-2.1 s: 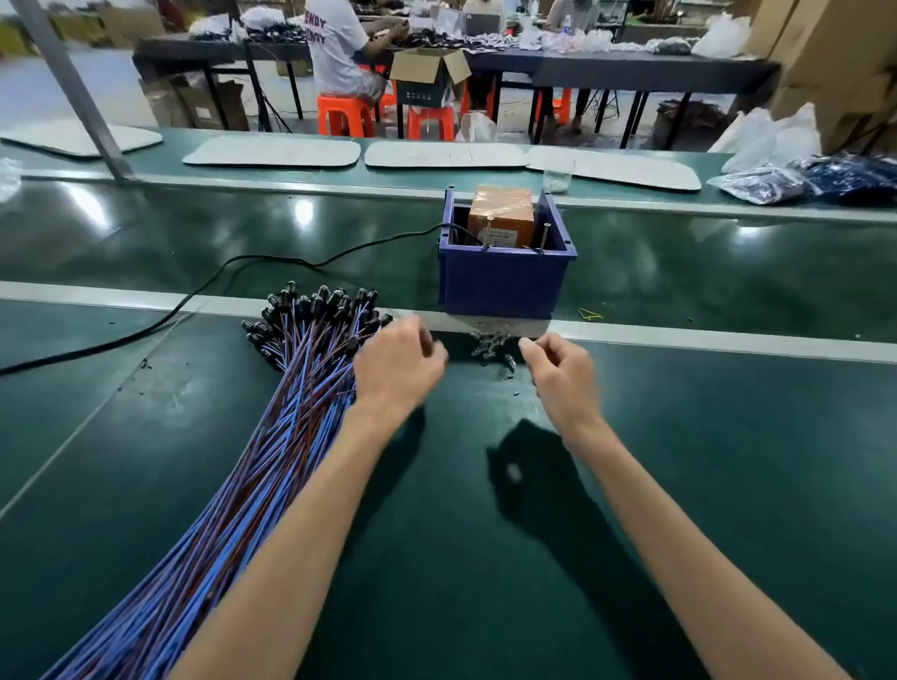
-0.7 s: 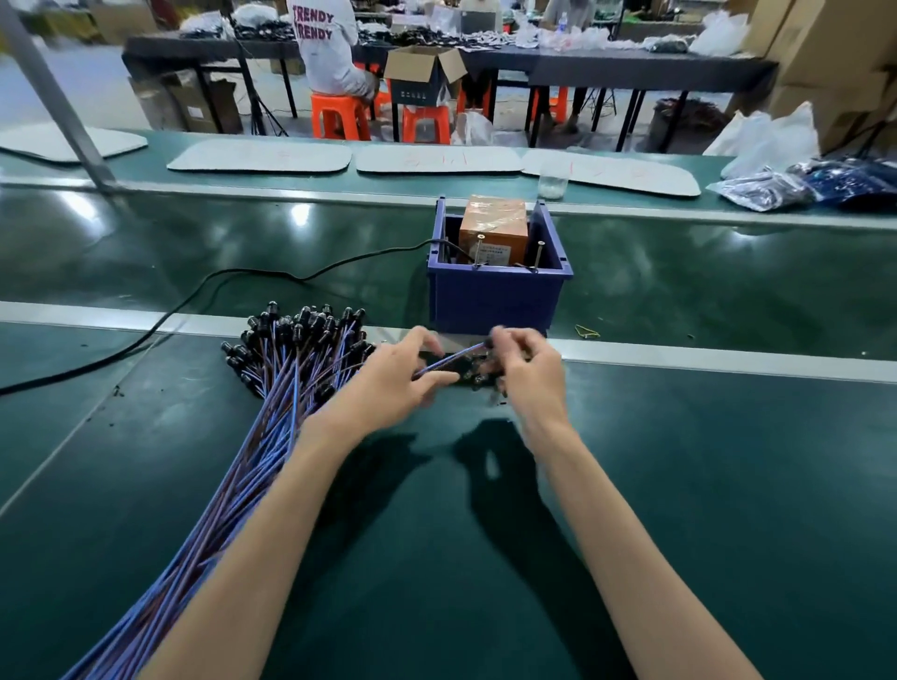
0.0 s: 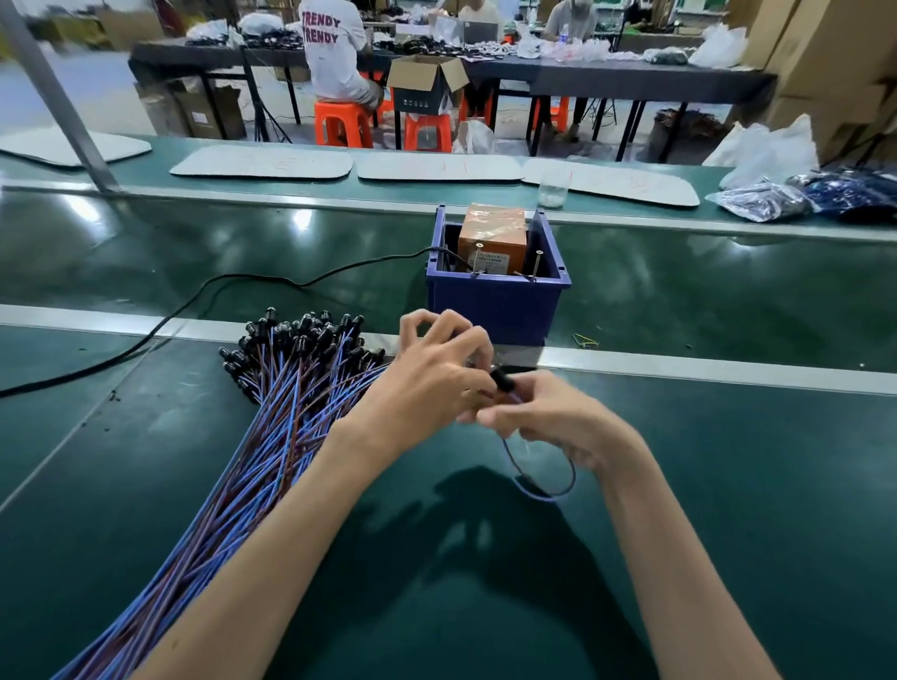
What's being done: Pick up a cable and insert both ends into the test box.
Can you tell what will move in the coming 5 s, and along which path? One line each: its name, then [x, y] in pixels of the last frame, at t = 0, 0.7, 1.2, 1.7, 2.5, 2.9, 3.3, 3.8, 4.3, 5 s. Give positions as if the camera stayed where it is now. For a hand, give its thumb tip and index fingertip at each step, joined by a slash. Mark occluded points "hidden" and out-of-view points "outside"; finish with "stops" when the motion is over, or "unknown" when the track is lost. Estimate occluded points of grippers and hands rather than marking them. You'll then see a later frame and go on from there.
blue and brown cable with black socket: [544, 498] [477, 523] [483, 522] [498, 522] [519, 517] [529, 517] [531, 523] [522, 533] [520, 532] [518, 515]
left hand: [493, 398]/[485, 397] [472, 352]/[491, 367] [471, 364]/[483, 380] [501, 370]/[506, 390] [508, 344]/[529, 366] [512, 364]/[527, 376] [514, 383]/[525, 414] [500, 403]/[506, 438] [495, 402]/[501, 435] [497, 374]/[520, 392]
right hand: [470, 423]/[469, 417] [473, 387]/[471, 393] [514, 376]/[508, 360] [505, 367]/[501, 363] [504, 358]/[498, 354] [515, 355]/[510, 349] [517, 325]/[516, 316] [516, 365]/[527, 370] [534, 342]/[524, 342] [490, 366]/[472, 373]

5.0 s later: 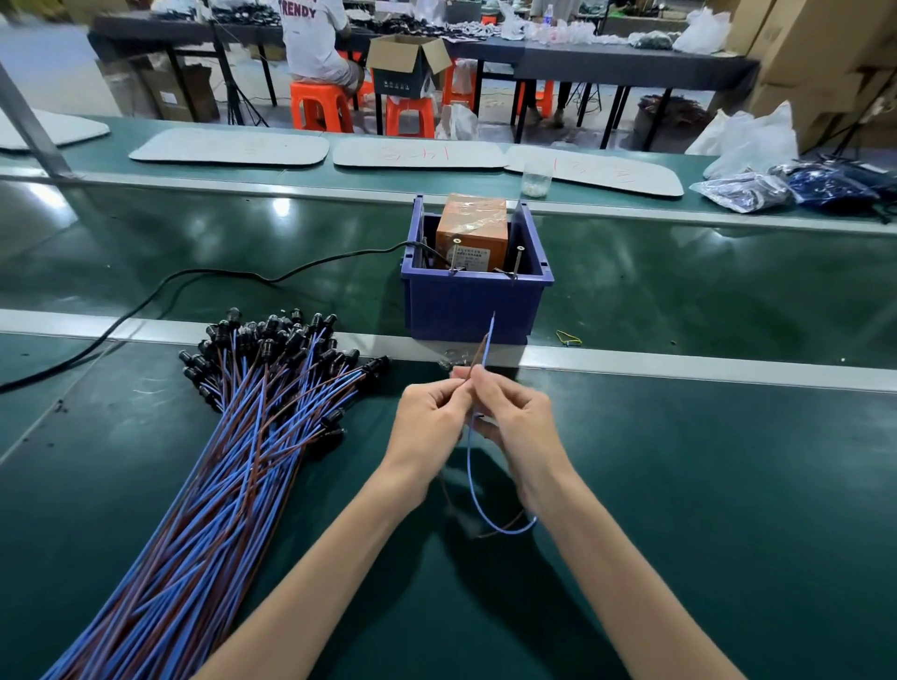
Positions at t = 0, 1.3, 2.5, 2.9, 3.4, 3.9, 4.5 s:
blue and brown cable with black socket: [498, 530] [509, 447] [512, 450] [516, 454] [518, 459] [519, 464] [535, 485]
left hand: [475, 379]/[500, 399] [430, 283]/[450, 298] [424, 289]/[443, 302] [411, 297]/[429, 308] [443, 296]/[454, 316] [457, 297]/[470, 318] [453, 315]/[470, 327]
right hand: [468, 371]/[449, 378] [530, 309]/[506, 313] [543, 307]/[518, 311] [545, 310]/[516, 314] [532, 310]/[510, 326] [521, 310]/[502, 327] [532, 324]/[512, 342]

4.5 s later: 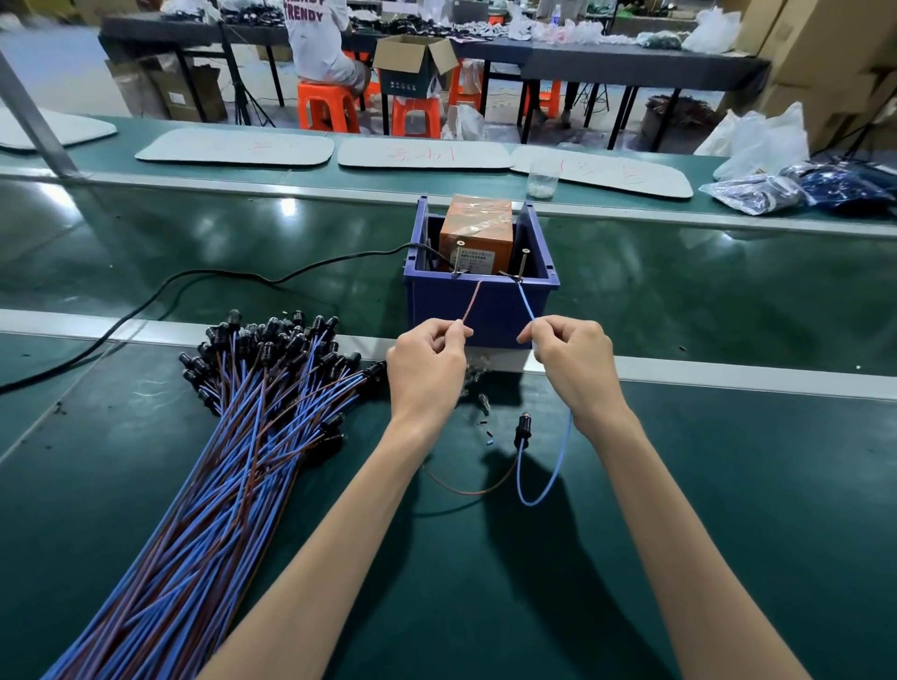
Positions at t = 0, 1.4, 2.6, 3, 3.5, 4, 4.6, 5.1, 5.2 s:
blue and brown cable with black socket: [535, 501] [658, 530] [691, 551] stops
blue and brown cable with black socket: hidden [311, 440] [455, 426] [484, 507] [495, 511] [469, 517] [461, 512] [471, 437] [473, 458]
left hand: [455, 319]/[472, 331] [420, 367]/[416, 369] [349, 347]/[372, 364] [489, 399]/[485, 434] [469, 378]/[474, 406] [458, 400]/[458, 437] [439, 366]/[454, 393] [424, 278]/[436, 290] [422, 276]/[454, 293]
right hand: [535, 329]/[515, 347] [520, 434]/[519, 425] [610, 424]/[606, 418] [475, 363]/[466, 361] [474, 367]/[471, 361] [477, 394]/[473, 401] [512, 390]/[489, 349] [448, 323]/[438, 344] [447, 332]/[440, 340]

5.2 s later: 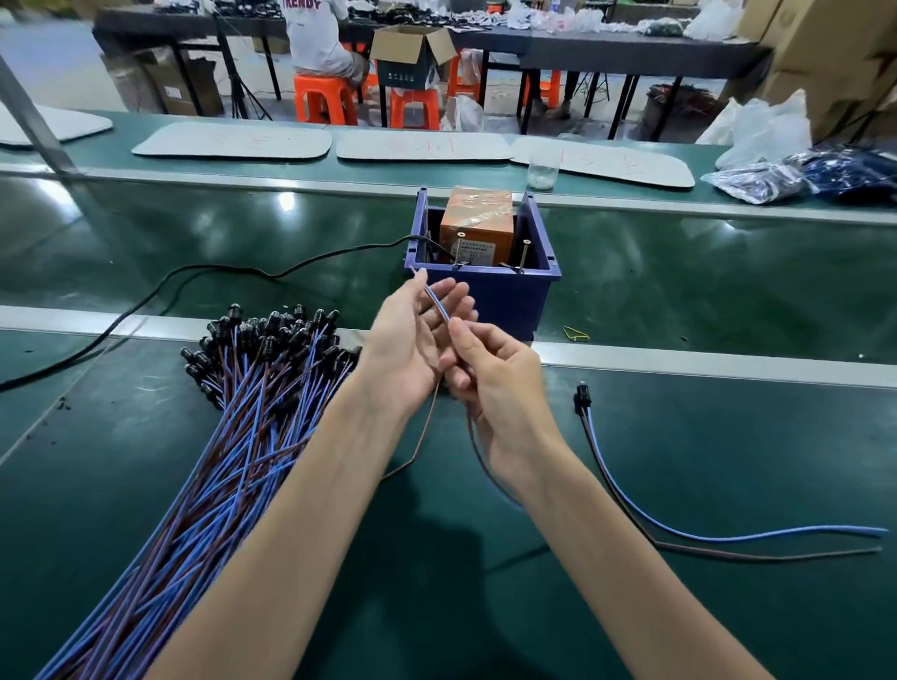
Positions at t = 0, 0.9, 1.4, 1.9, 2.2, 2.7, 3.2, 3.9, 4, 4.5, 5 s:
blue and brown cable with black socket: [476, 449] [492, 449] [479, 456] [475, 428] [470, 465] [470, 443] [483, 420] [484, 393] stops
left hand: [423, 268]/[456, 284] [460, 311]/[479, 327] [472, 313]/[472, 327] [363, 287]/[384, 290] [457, 310]/[450, 326] [440, 312]/[423, 333] [436, 310]/[442, 308] [423, 269]/[434, 277] [427, 270]/[439, 278] [440, 277]/[452, 283] [443, 280]/[455, 287]
right hand: [450, 323]/[443, 331] [521, 366]/[528, 371] [523, 357]/[501, 381] [532, 354]/[510, 374] [500, 355]/[486, 375] [539, 349]/[514, 342] [561, 324]/[540, 325] [539, 316]/[536, 335] [540, 315]/[540, 332] [532, 308]/[533, 327] [528, 312]/[535, 333]

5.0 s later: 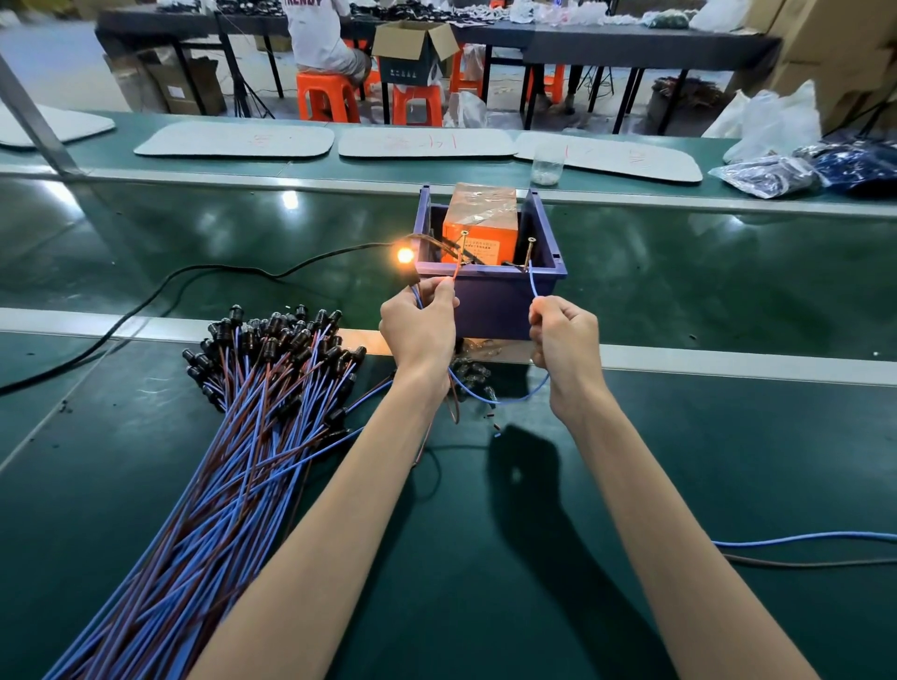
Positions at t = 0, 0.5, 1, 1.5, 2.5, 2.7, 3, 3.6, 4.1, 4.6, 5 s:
blue and brown cable with black socket: [491, 401] [495, 474] [507, 462] [591, 477] [697, 503] stops
blue and brown cable with black socket: [339, 442] [339, 442] [339, 442] [339, 442] [335, 441] [365, 452] [414, 419] [486, 437] [468, 494] [468, 487] [471, 487]
left hand: [446, 280]/[457, 286] [466, 319]/[499, 328] [403, 330]/[423, 354] [477, 344]/[522, 337] [421, 347]/[417, 347] [493, 386]/[483, 375] [556, 427]/[530, 442] [425, 299]/[423, 335] [512, 390]/[479, 423] [498, 351]/[492, 379] [501, 358]/[500, 379]
right hand: [532, 311]/[540, 333] [503, 330]/[491, 349] [572, 361]/[572, 357] [481, 384]/[495, 335] [482, 374]/[476, 384] [518, 326]/[492, 335] [587, 303]/[572, 318] [555, 329]/[577, 360] [516, 339]/[520, 342] [525, 337]/[529, 335] [506, 358]/[508, 357]

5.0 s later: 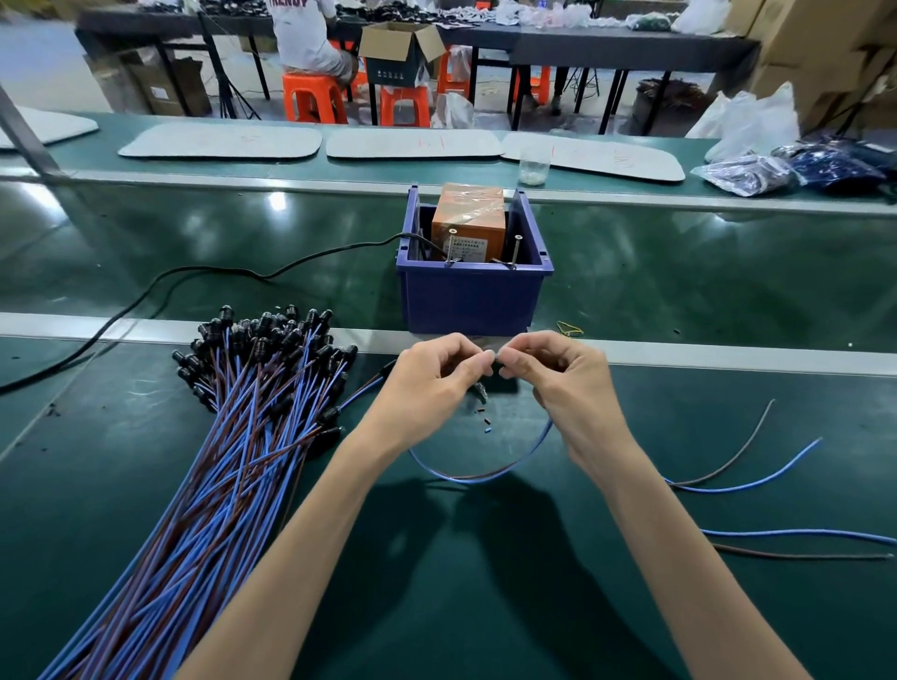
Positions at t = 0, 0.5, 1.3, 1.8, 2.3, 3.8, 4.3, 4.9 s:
blue and brown cable with black socket: [465, 480] [470, 473] [481, 512] [525, 504] [543, 496] [498, 425] [504, 420] [490, 399]
left hand: [492, 354]/[492, 374] [467, 344]/[461, 371] [433, 322]/[453, 321] [533, 369]/[502, 385] [545, 411]/[533, 413] [419, 316]/[453, 309] [430, 312]/[465, 324] [429, 293]/[444, 297]
right hand: [498, 354]/[500, 352] [531, 349]/[523, 362] [513, 347]/[500, 341] [546, 330]/[536, 299] [567, 304]/[532, 333] [550, 326]/[538, 325] [546, 320]/[540, 322] [530, 300]/[521, 298]

